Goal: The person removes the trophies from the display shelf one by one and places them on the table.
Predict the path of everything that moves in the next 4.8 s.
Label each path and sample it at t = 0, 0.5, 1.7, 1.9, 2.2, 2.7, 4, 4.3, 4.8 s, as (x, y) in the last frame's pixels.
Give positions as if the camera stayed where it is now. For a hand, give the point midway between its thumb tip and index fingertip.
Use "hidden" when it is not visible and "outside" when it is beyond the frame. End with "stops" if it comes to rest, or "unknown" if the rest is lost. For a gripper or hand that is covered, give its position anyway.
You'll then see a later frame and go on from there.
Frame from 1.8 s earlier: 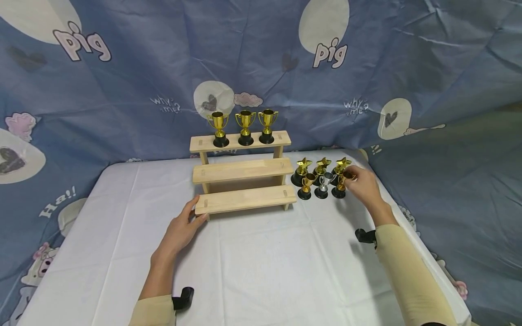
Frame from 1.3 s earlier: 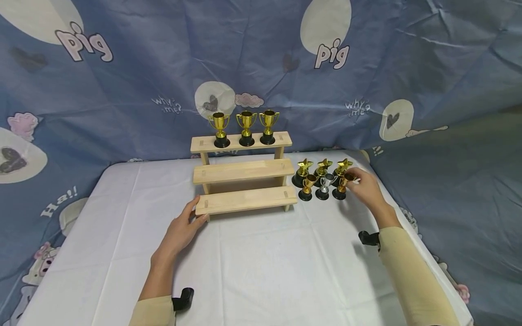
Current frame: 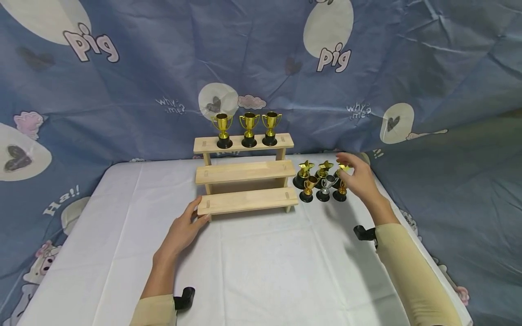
gold cup trophy with black base: (271, 129) (271, 129) (271, 129) (271, 129) (271, 129) (271, 129) (277, 134) (282, 137) (291, 142)
right hand: (332, 163) (309, 157) (284, 140) (280, 137) (278, 129) (271, 122) (271, 123) (277, 125) (287, 129)

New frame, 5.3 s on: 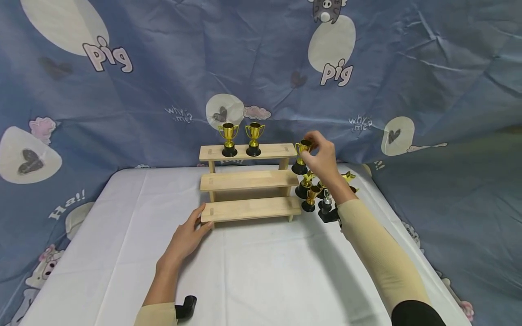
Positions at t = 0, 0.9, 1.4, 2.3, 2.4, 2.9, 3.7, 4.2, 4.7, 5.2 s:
gold cup trophy with black base: (303, 157) (314, 175) (320, 187) (319, 203) (319, 205) (321, 210) (321, 212) (317, 216) stops
right hand: (298, 145) (309, 165) (316, 177) (314, 197) (313, 198) (313, 202) (313, 204) (314, 198) (306, 187) (294, 176)

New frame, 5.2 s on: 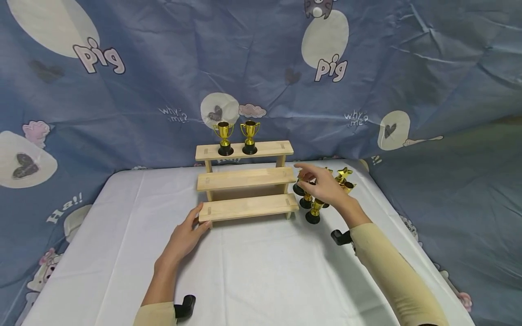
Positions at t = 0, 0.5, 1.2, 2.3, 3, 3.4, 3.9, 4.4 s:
right hand: (290, 174) (277, 164) (269, 148) (262, 134) (248, 127) (242, 126) (242, 130) (248, 133)

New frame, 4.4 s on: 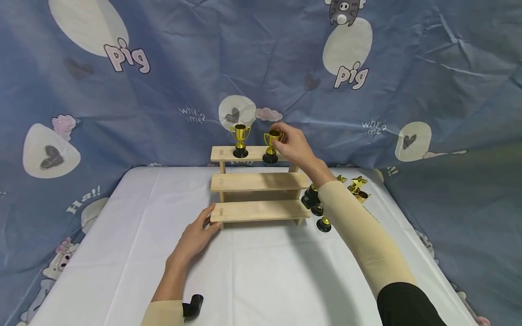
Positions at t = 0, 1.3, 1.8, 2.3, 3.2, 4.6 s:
gold cup trophy with black base: (272, 147) (295, 166) (304, 174) (319, 176) (344, 185) (354, 207)
right hand: (264, 136) (289, 153) (297, 161) (313, 165) (340, 173) (349, 196)

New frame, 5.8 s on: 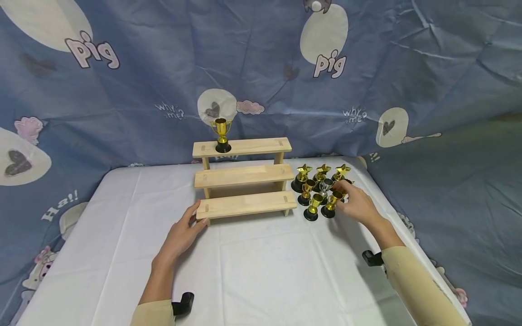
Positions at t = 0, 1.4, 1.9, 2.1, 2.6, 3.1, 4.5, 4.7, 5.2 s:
gold cup trophy with black base: (222, 136) (222, 136) (222, 136) (222, 136) (222, 136) (222, 136) (222, 137) (224, 136) (238, 143)
right hand: (330, 193) (286, 167) (269, 159) (264, 154) (247, 145) (232, 134) (216, 127) (218, 126) (230, 131)

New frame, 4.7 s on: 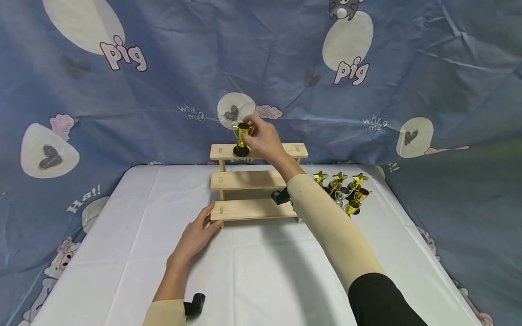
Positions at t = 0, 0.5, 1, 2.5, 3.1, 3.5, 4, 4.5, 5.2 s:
gold cup trophy with black base: (242, 139) (256, 146) (272, 150) (313, 174) (334, 178) (345, 181) (356, 184) (367, 186) (380, 190)
right hand: (237, 129) (249, 135) (267, 139) (310, 164) (330, 168) (342, 171) (355, 174) (367, 177) (380, 180)

